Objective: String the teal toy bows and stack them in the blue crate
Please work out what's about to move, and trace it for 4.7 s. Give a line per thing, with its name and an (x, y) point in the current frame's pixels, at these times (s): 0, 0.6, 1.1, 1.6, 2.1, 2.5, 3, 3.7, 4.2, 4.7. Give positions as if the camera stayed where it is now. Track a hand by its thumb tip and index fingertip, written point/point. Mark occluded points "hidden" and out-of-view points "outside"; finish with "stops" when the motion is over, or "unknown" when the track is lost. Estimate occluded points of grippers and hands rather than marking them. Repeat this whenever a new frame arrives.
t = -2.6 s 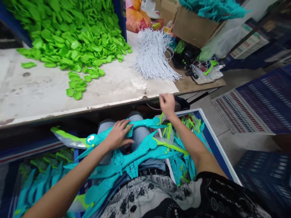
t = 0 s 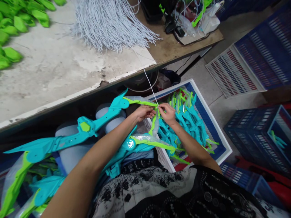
teal toy bow with green tips: (85, 128) (80, 131) (82, 129) (97, 122) (84, 129) (90, 127) (85, 129) (61, 147) (4, 194) (6, 204)
white bowstring: (151, 87) (151, 81) (150, 90) (104, 137) (67, 192) (33, 192) (23, 188) (18, 193) (8, 206) (19, 197)
left hand: (154, 109)/(155, 109) (153, 110)/(152, 113) (139, 118)/(137, 120) unknown
right hand: (159, 107)/(158, 108) (154, 109)/(153, 103) (152, 108)/(151, 103) (154, 105)/(155, 100) (72, 146)/(55, 143) (80, 139)/(67, 134) (79, 139)/(68, 135) (81, 141)/(69, 136) outside unknown

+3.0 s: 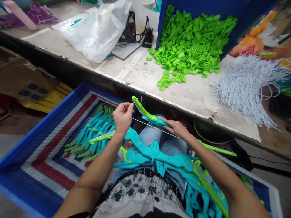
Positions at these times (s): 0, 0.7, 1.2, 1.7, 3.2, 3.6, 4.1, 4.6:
teal toy bow with green tips: (172, 126) (172, 127) (170, 127) (176, 128) (181, 130) (179, 130) (181, 131) (176, 125)
white bowstring: (161, 130) (161, 131) (159, 132) (159, 132) (170, 138) (132, 119) (146, 129) (169, 123)
left hand: (133, 104)/(133, 106) (136, 103)/(133, 100) (133, 107)/(132, 104) (133, 109)/(136, 108) (122, 109)/(124, 106) (127, 111)/(128, 111) (122, 109)/(125, 108) (163, 131)/(171, 122)
right hand: (164, 127)/(161, 119) (164, 128)/(161, 120) (133, 102)/(134, 103) (148, 66)/(149, 70) (123, 107)/(121, 107) (129, 110)/(129, 112) (148, 122)/(149, 116) (173, 130)/(169, 122)

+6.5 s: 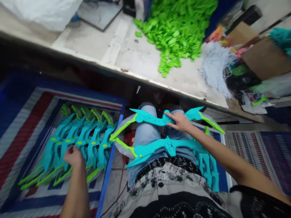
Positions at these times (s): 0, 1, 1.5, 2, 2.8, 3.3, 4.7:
teal toy bow with green tips: (166, 119) (171, 114) (171, 114) (171, 114) (175, 114) (175, 115) (177, 114)
small green plastic cap: hidden (183, 82) (186, 80) (192, 82) (186, 109) (177, 115) hidden
left hand: (77, 136)/(75, 132) (169, 121)/(171, 111) (173, 112)/(169, 105) (173, 113)/(170, 106) (179, 110)/(177, 111) (181, 112)/(176, 112) (183, 116)/(177, 115)
right hand: (167, 126)/(165, 114) (187, 81)/(183, 86) (188, 83)/(185, 83) (193, 82)/(192, 81) (188, 109)/(184, 106) (177, 116)/(175, 110) (186, 82)/(183, 82)

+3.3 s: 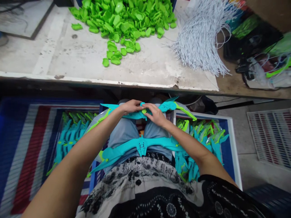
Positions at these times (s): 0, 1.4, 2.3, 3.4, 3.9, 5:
teal toy bow with green tips: (141, 146) (141, 146) (141, 146) (141, 146) (144, 145) (145, 139)
small green plastic cap: hidden (147, 78) (146, 112) stops
small green plastic cap: hidden hidden hidden hidden (130, 73) (150, 127)
right hand: (144, 113)/(142, 106) (145, 71)/(144, 70) (146, 114)/(147, 108) (126, 82)/(126, 83) (128, 66)/(128, 70) (150, 131)/(147, 125)

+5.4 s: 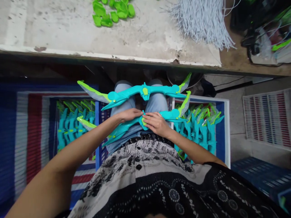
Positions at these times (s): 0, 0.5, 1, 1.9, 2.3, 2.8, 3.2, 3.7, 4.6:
teal toy bow with green tips: (144, 121) (144, 119) (145, 118) (143, 117) (144, 114) (143, 114) (144, 114) (135, 113) (136, 113)
small green plastic cap: hidden hidden hidden (149, 44) (143, 86) (146, 117) (144, 115) (135, 115) (135, 113)
left hand: (145, 114)/(145, 117) (147, 121)/(145, 116) (145, 123)/(145, 113) (148, 118)/(142, 114) (147, 109)/(143, 113) (148, 112)/(144, 113) (147, 114)/(143, 113) (142, 112)/(139, 107) (178, 119)/(178, 117)
right hand: (146, 126)/(142, 123) (145, 126)/(144, 113) (126, 28)/(122, 27) (148, 45)/(148, 42) (145, 86)/(142, 83) (146, 119)/(143, 116) (143, 118)/(145, 107) (177, 78)/(175, 76) (198, 113)/(197, 111)

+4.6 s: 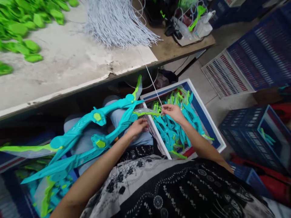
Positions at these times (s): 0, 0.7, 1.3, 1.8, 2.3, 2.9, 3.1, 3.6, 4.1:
teal toy bow with green tips: (100, 144) (101, 143) (101, 143) (104, 144) (105, 151) stops
small green plastic cap: (101, 144) (101, 143) (102, 143) (104, 144) (105, 151) stops
white bowstring: (154, 87) (150, 82) (151, 84) (162, 118) (120, 157) (115, 156) stops
white bowstring: hidden hidden hidden hidden hidden hidden (137, 35) (157, 77) (154, 77)
left hand: (149, 123)/(149, 121) (159, 118)/(160, 118) (160, 118)/(159, 119) (133, 140)/(131, 144) (64, 206)/(67, 208) (105, 117)/(101, 115) (101, 114)/(96, 110) (143, 117)/(141, 123) (154, 104)/(155, 103)
right hand: (161, 110)/(161, 108) (163, 116)/(162, 116) (160, 117)/(160, 116) (161, 119)/(167, 107) (160, 116)/(158, 113) (134, 42)/(136, 44) (142, 53)/(143, 54) (160, 100)/(160, 101) (158, 100)/(157, 101)

